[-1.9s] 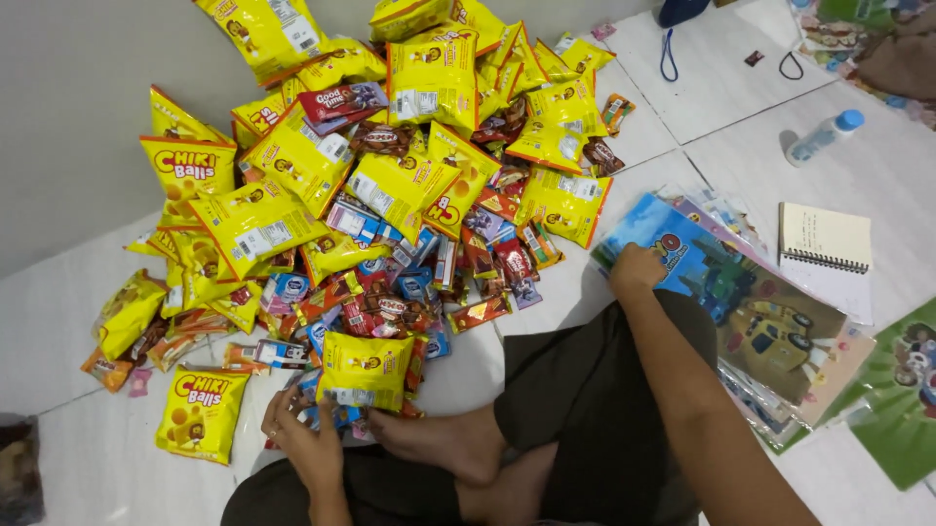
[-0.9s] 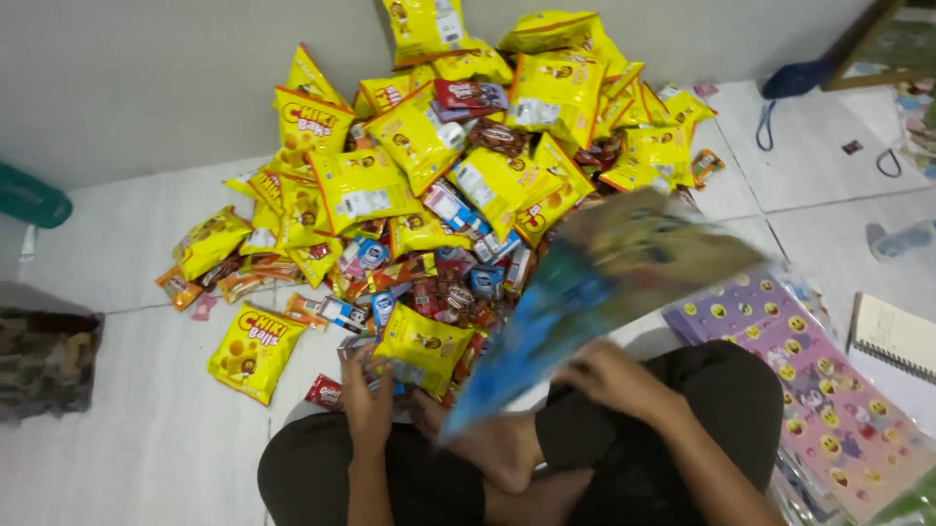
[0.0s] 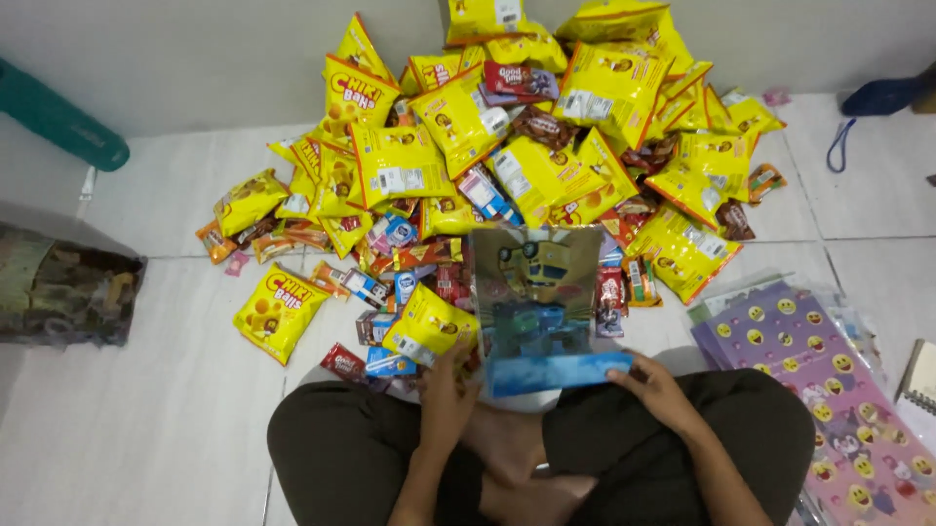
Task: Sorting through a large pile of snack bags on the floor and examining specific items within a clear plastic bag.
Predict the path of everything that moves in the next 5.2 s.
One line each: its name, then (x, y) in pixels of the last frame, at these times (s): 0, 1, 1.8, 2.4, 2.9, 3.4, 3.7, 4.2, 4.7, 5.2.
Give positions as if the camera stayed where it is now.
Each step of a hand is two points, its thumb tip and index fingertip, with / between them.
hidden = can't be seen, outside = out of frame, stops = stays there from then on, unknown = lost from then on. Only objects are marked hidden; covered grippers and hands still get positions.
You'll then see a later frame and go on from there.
small pink and blue milk carton: (610, 251) (610, 251) (610, 251) (634, 272) (562, 387) (574, 392) stops
red Good Time cookie packet: (610, 301) (610, 301) (610, 301) (610, 301) (610, 301) (610, 301) (617, 316) (629, 333) (526, 383) (529, 372)
left hand: (475, 381)/(466, 344) (523, 371)/(534, 365) (494, 402)/(516, 384) (496, 395)/(520, 365) (504, 389)/(523, 367) (509, 389)/(518, 369) (506, 399)/(516, 376) (503, 394)/(511, 366) (503, 387)/(509, 360) (501, 381)/(512, 375)
right hand: (610, 372)/(617, 377) (573, 381)/(578, 366) (619, 278)/(628, 265) (633, 284)/(660, 265) (576, 408)/(563, 370) (571, 384)/(562, 370) (611, 343)/(643, 329) (648, 346)/(662, 338) (533, 388)/(523, 378) (603, 342)/(603, 311)

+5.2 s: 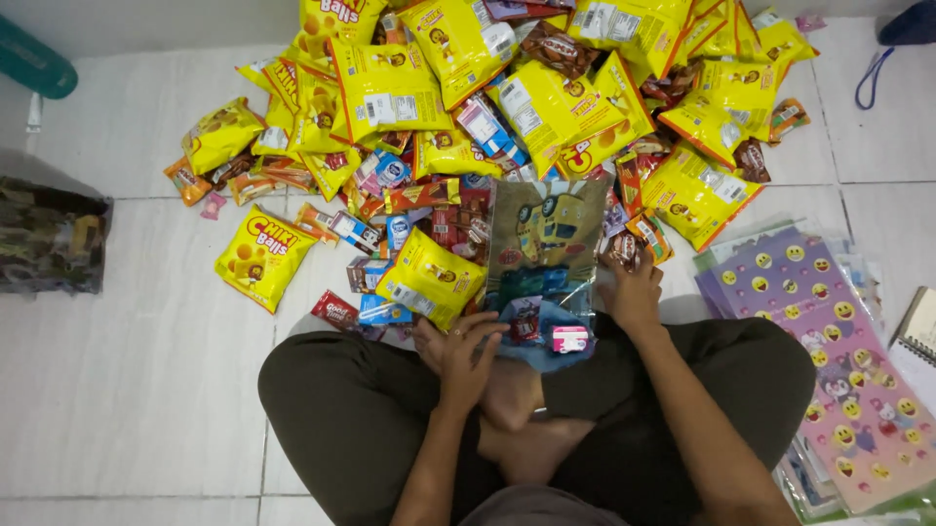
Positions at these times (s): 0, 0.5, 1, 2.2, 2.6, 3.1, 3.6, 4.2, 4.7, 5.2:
brown snack packet: (623, 251) (648, 271) (538, 320) hidden hidden hidden hidden hidden hidden hidden
orange wafer packet: (630, 190) (630, 190) (630, 190) (630, 199) (670, 182) (564, 320) (536, 326) stops
yellow Chiki Balls bag: (431, 279) (431, 279) (431, 279) (431, 279) (431, 279) (431, 279) (431, 279) (374, 286) stops
left hand: (497, 331)/(508, 325) (486, 332)/(503, 328) (487, 333)/(498, 339) (486, 328)/(499, 325) (484, 327)/(496, 322) (479, 328)/(496, 326) (476, 327)/(491, 324) (451, 305)/(428, 274) (464, 266)/(451, 249) (493, 293)/(496, 286)
right hand: (601, 290)/(603, 258) (652, 271)/(653, 261) (558, 314)/(559, 308) (622, 226)/(641, 205) (666, 196)/(672, 189) (567, 323)/(570, 310) (541, 325)/(534, 302) (608, 313)/(598, 306) (608, 310)/(602, 301) (605, 309)/(598, 298)

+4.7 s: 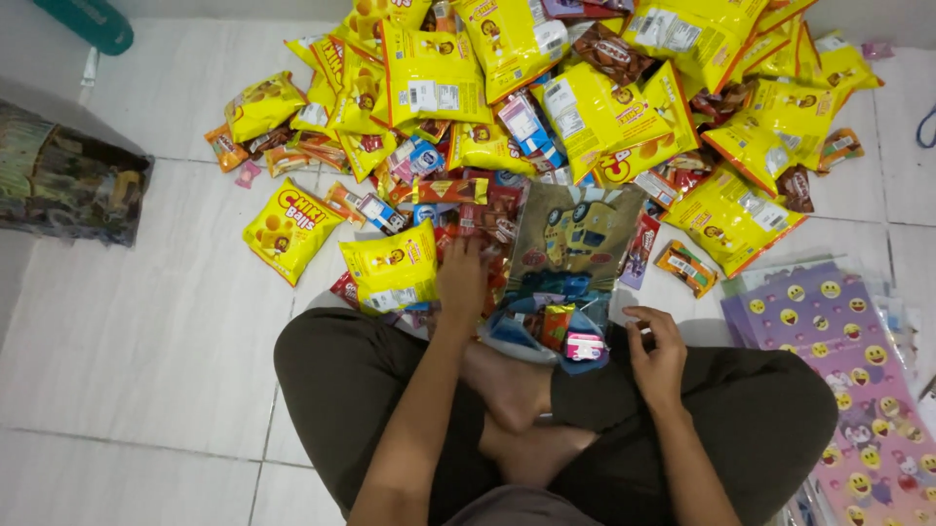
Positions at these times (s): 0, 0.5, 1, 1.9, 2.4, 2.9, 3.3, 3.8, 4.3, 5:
small pink and blue milk carton: (584, 346) (584, 346) (584, 346) (584, 346) (584, 346) (584, 346) (584, 346) (584, 346) (584, 346) (584, 307)
small pink candy: hidden (507, 290) (544, 297) hidden hidden hidden hidden hidden hidden hidden
small dark candy packet: hidden hidden hidden hidden (657, 220) (685, 240) (528, 330) hidden hidden hidden
left hand: (489, 261)/(479, 243) (521, 290)/(525, 283) (520, 291)/(528, 284) (514, 324)/(516, 323) (510, 325)/(511, 327) (503, 326)/(509, 328) (498, 328)/(509, 330) (502, 336)/(502, 322) (510, 334)/(507, 327) (484, 301)/(487, 299)
right hand: (633, 322)/(627, 312) (630, 321)/(624, 309) (628, 321)/(620, 311) (648, 232)/(660, 197) (635, 225)/(668, 207) (678, 242)/(690, 235) (529, 337)/(527, 323) (612, 333)/(597, 315) (604, 352)/(604, 344) (646, 317)/(646, 319)

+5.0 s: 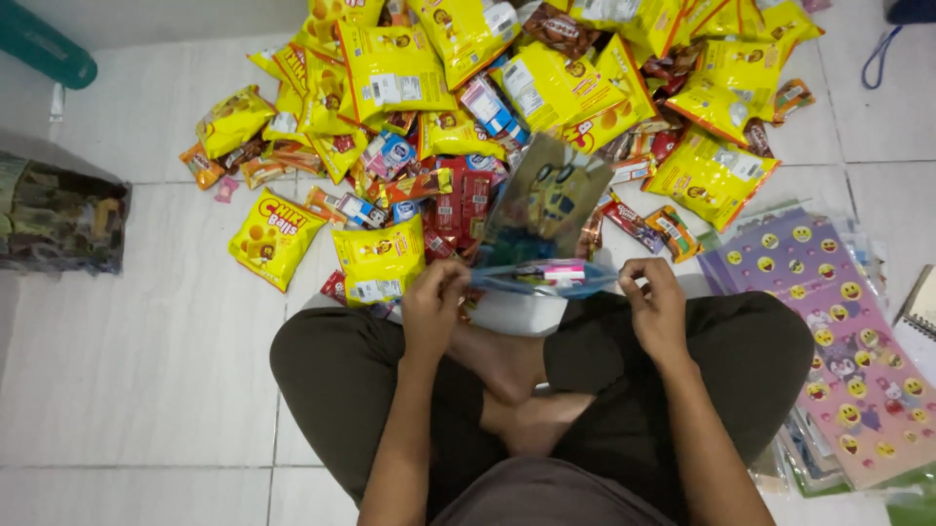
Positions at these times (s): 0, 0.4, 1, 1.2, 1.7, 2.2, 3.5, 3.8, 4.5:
blue Tayo plastic gift bag: (544, 226) (545, 230) (607, 256) (592, 258) (559, 240) (511, 199) (559, 196) (572, 222) (586, 260)
left hand: (465, 276)/(468, 274) (453, 226)/(454, 227) (464, 212)/(463, 208) (472, 208)/(470, 208) (509, 325)/(495, 272) (511, 275)/(483, 273) (525, 312)/(516, 285) (508, 292)/(494, 266) (534, 272)/(515, 225)
right hand: (623, 274)/(623, 276) (659, 221)/(660, 222) (817, 166)/(833, 167) (758, 182)/(768, 180) (558, 323)/(570, 281) (559, 308)/(563, 280) (562, 314)/(568, 270) (545, 302)/(554, 269) (662, 235)/(674, 219)

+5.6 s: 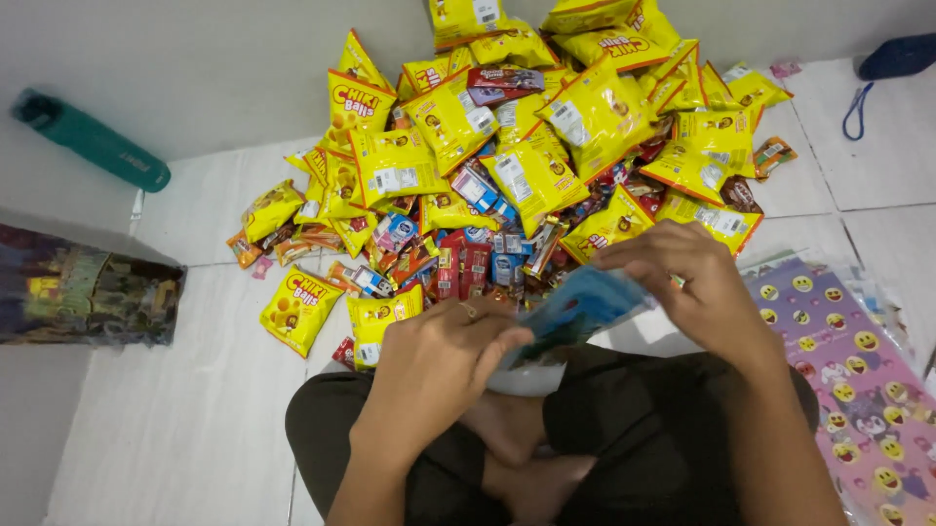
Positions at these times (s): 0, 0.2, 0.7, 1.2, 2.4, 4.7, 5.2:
blue Tayo plastic gift bag: (570, 316) (556, 339) (520, 352) (543, 331) (569, 322) (115, 271) (111, 261)
yellow Chiki Balls bag: (607, 229) (607, 229) (623, 249) (645, 267) (539, 339) hidden hidden
left hand: (525, 340)/(518, 334) (514, 321)/(496, 329) (504, 366)/(502, 300) (495, 343)/(507, 302) (473, 327)/(486, 296) (63, 314)/(79, 321) (34, 293)/(40, 294)
right hand: (626, 266)/(596, 268) (655, 203)/(645, 192) (627, 243)/(671, 247) (655, 268)/(666, 259) (646, 318)/(669, 281) unknown

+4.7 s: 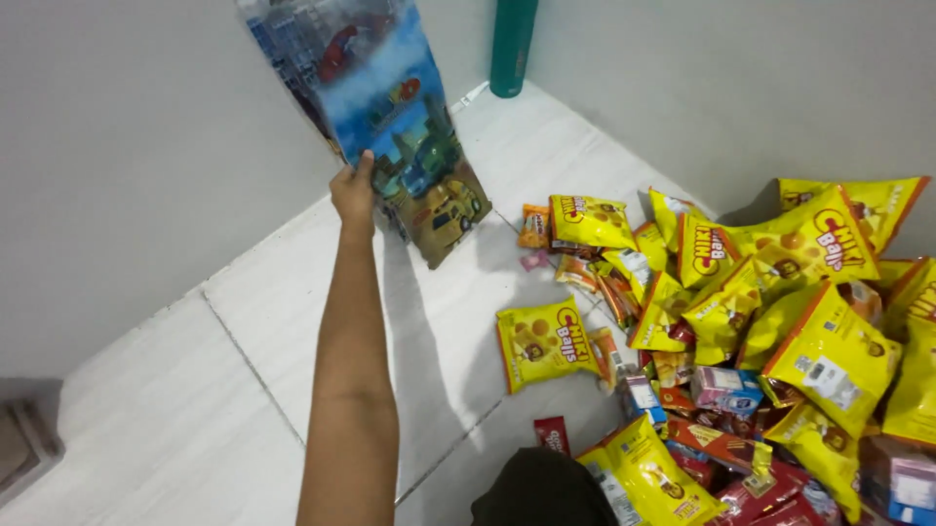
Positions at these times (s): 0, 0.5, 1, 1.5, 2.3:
left hand: (370, 158)/(367, 168) (373, 125)/(371, 126) (387, 235)/(366, 222) (516, 437)/(517, 418) (603, 506)/(589, 476)

